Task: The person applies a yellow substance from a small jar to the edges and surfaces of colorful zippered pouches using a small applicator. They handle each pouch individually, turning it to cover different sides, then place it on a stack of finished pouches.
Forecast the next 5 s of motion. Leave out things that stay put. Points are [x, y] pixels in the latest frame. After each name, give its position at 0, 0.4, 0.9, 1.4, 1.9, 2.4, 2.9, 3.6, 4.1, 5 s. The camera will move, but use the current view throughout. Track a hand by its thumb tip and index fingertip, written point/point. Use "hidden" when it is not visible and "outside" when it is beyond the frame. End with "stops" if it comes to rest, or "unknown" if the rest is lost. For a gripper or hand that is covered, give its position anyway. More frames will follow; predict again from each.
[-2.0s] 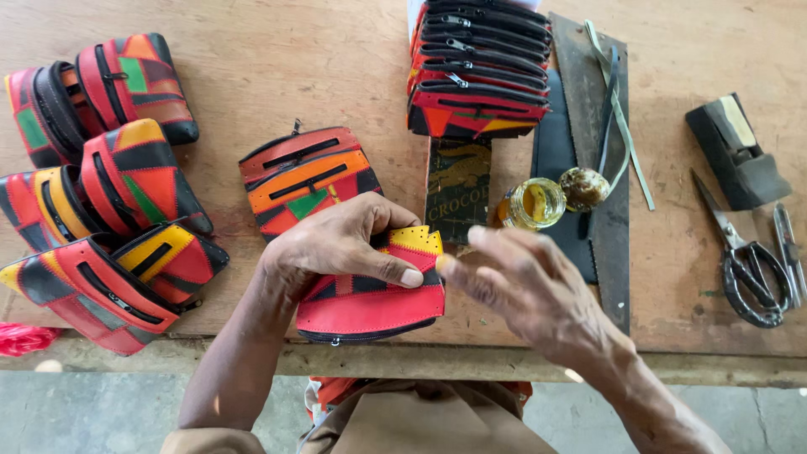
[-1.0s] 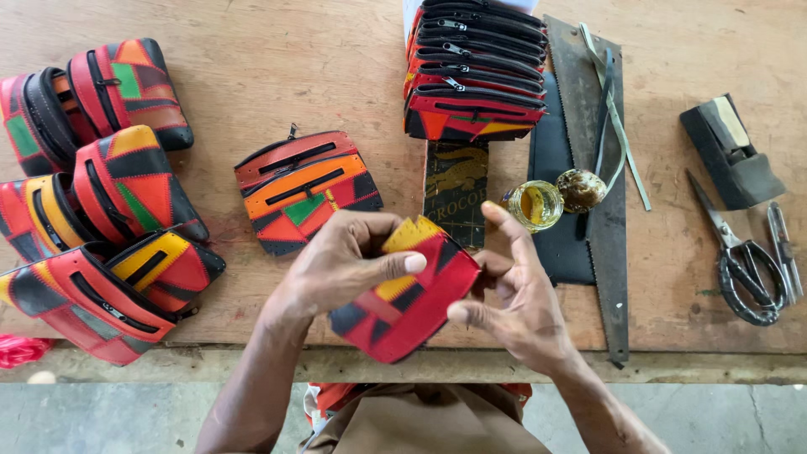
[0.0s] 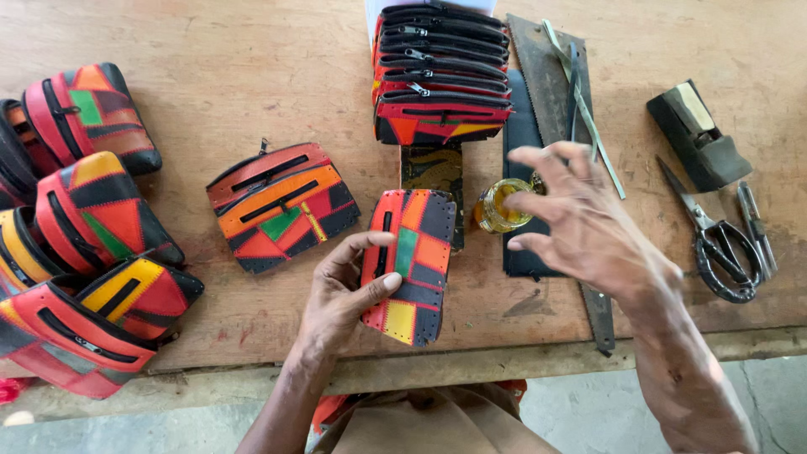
patchwork leather zippered pouch: [409, 266] [399, 279] [409, 295] [411, 298] [404, 289] [401, 280] [404, 270] [404, 258] [411, 266] [405, 234]
left hand: [397, 278]/[389, 241] [389, 276]/[400, 247] [399, 294]/[411, 265] [403, 297]/[416, 269] [396, 285]/[407, 255] [395, 277]/[403, 246] [394, 281]/[398, 243] [389, 287]/[403, 233] [400, 298]/[411, 237] [397, 271]/[400, 209]
right hand: [508, 254]/[506, 206] [589, 211]/[657, 141] [490, 344]/[474, 236] [526, 323]/[469, 239] [459, 275]/[460, 222] [435, 335]/[416, 289] [513, 253]/[512, 203] [622, 248]/[701, 172] [474, 337]/[458, 209] [435, 337]/[430, 254]

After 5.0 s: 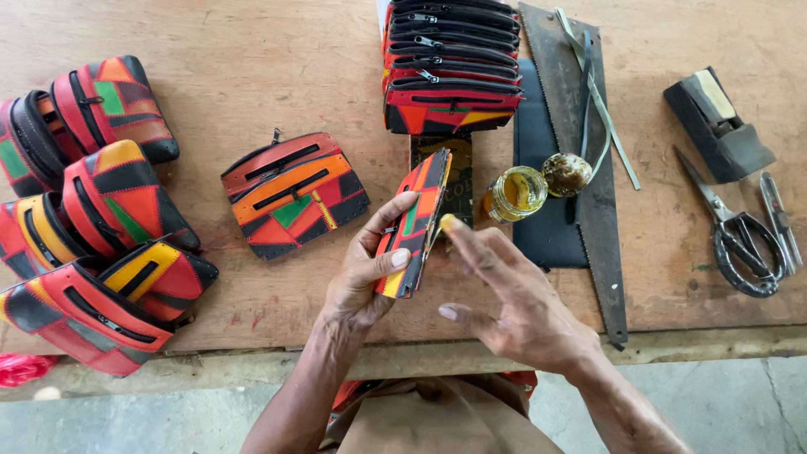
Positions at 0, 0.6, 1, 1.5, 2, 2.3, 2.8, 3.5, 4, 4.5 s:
patchwork leather zippered pouch: [415, 223] [408, 223] [403, 225] [410, 244] [414, 255] [409, 260] [408, 257] [405, 242] [396, 234] [391, 226]
left hand: [407, 259]/[411, 199] [406, 256]/[403, 200] [397, 252]/[399, 201] [401, 261]/[409, 216] [400, 271]/[410, 224] [398, 277]/[411, 226] [398, 279]/[411, 224] [398, 268]/[409, 210] [394, 257]/[400, 200] [392, 249]/[392, 193]
right hand: [442, 324]/[438, 240] [467, 300]/[421, 271] [458, 330]/[404, 309] [471, 274]/[441, 237] [459, 291]/[436, 259] [491, 257]/[485, 207] [489, 278]/[479, 234] [469, 325]/[437, 272] [469, 315]/[439, 269] [465, 309]/[424, 275]

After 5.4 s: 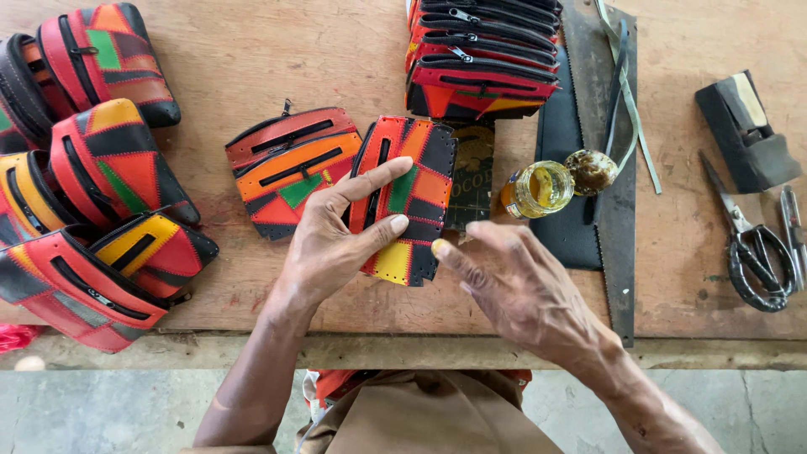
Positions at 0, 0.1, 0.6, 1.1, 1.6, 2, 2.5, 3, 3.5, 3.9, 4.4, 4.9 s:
patchwork leather zippered pouch: [402, 199] [399, 196] [370, 210] [388, 258] [407, 276] [405, 274] [403, 272] [400, 260] [396, 243] [392, 223] [393, 220] [383, 214]
left hand: [409, 222]/[406, 161] [406, 220]/[402, 159] [347, 211]/[340, 199] [380, 298]/[386, 261] [402, 330]/[407, 285] [399, 327]/[406, 284] [395, 327]/[404, 282] [397, 313]/[404, 268] [394, 298]/[397, 249] [398, 272]/[395, 229] [399, 268]/[396, 227] [391, 257]/[385, 221]
right hand: [473, 288]/[445, 252] [476, 297]/[436, 269] [558, 246]/[565, 199] [573, 256]/[580, 211] [517, 337]/[519, 218] [512, 346]/[485, 261] [494, 329]/[497, 210] [474, 335]/[488, 210] [460, 347]/[446, 258] [460, 326]/[438, 280] [454, 314]/[444, 249] [477, 317]/[469, 279]

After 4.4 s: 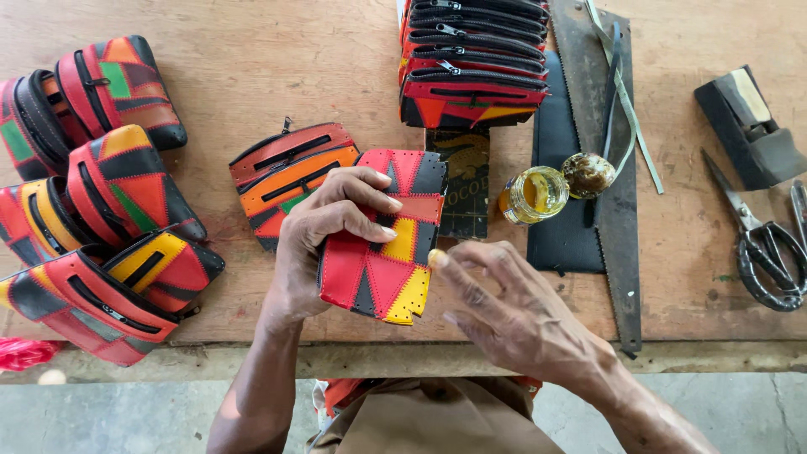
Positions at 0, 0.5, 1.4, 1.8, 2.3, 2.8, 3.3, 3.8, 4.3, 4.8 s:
patchwork leather zippered pouch: [382, 235] [373, 229] [375, 206] [409, 213] [399, 211] [406, 211] [407, 207] [407, 208] [406, 212] [403, 219]
left hand: [390, 280]/[385, 242] [383, 271]/[376, 236] [372, 234]/[369, 192] [398, 232]/[408, 197] [399, 230]/[406, 207] [405, 231]/[412, 209] [404, 225]/[414, 209] [406, 225]/[416, 204] [407, 233]/[413, 208] [402, 241]/[407, 203]
right hand: [449, 324]/[433, 260] [473, 326]/[460, 289] [576, 263]/[587, 219] [528, 319]/[573, 215] [477, 324]/[500, 214] [471, 300]/[493, 213] [480, 262]/[487, 200] [460, 285]/[434, 251] [466, 255]/[488, 199] [555, 242]/[558, 193]

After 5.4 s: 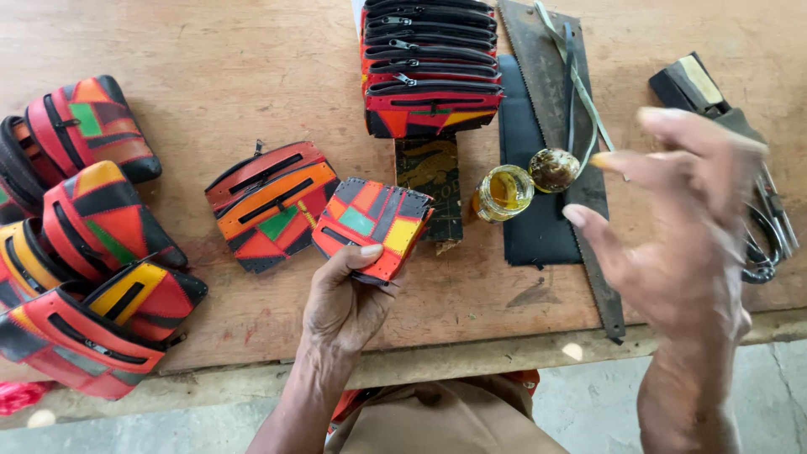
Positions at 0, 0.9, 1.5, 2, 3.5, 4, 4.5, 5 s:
patchwork leather zippered pouch: [373, 228] [372, 224] [349, 221] [347, 216] [330, 205] [315, 242] [279, 288] [279, 292]
left hand: [369, 248]/[368, 223] [378, 231]/[383, 213] [380, 260]/[366, 221] [381, 256]/[361, 218] [365, 235]/[342, 201] [345, 248]/[332, 233] [298, 232]/[298, 255] [306, 232]/[301, 261]
right hand: [560, 215]/[600, 163] [425, 314]/[404, 262] [461, 268]/[452, 212] [451, 281]/[445, 222] [457, 280]/[450, 234] [506, 246]/[516, 211] [424, 356]/[410, 267] [421, 350]/[396, 279]

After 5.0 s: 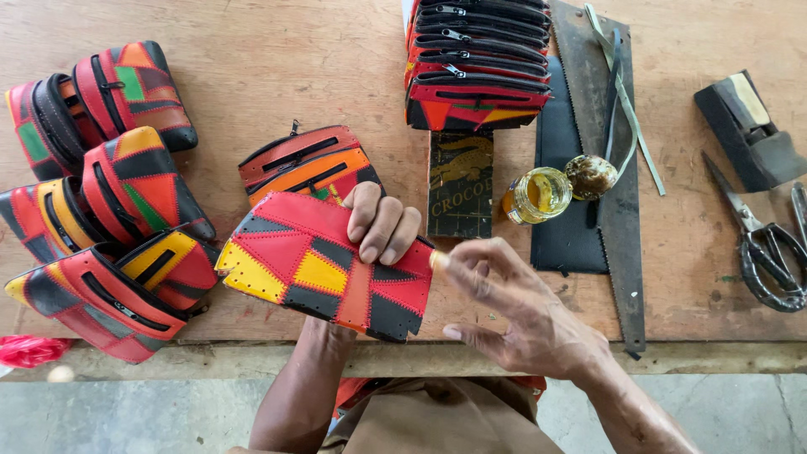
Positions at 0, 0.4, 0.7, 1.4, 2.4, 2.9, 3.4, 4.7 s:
patchwork leather zippered pouch: [327, 265] [326, 257] [324, 250] [315, 240] [447, 148] [491, 121] [484, 113] [481, 121]
left hand: [359, 208]/[350, 236] [349, 204]/[347, 229] [348, 190]/[346, 220] [339, 183]/[337, 212] [421, 144]/[422, 124] [504, 104]/[507, 86] [499, 96]/[500, 77] [390, 250]/[367, 168]
right hand: [453, 340]/[438, 265] [449, 323]/[433, 275] [443, 302]/[433, 267] [451, 318]/[429, 284] [455, 339]/[442, 302] [483, 332]/[474, 300] [481, 335]/[474, 299] [538, 243]/[546, 195]

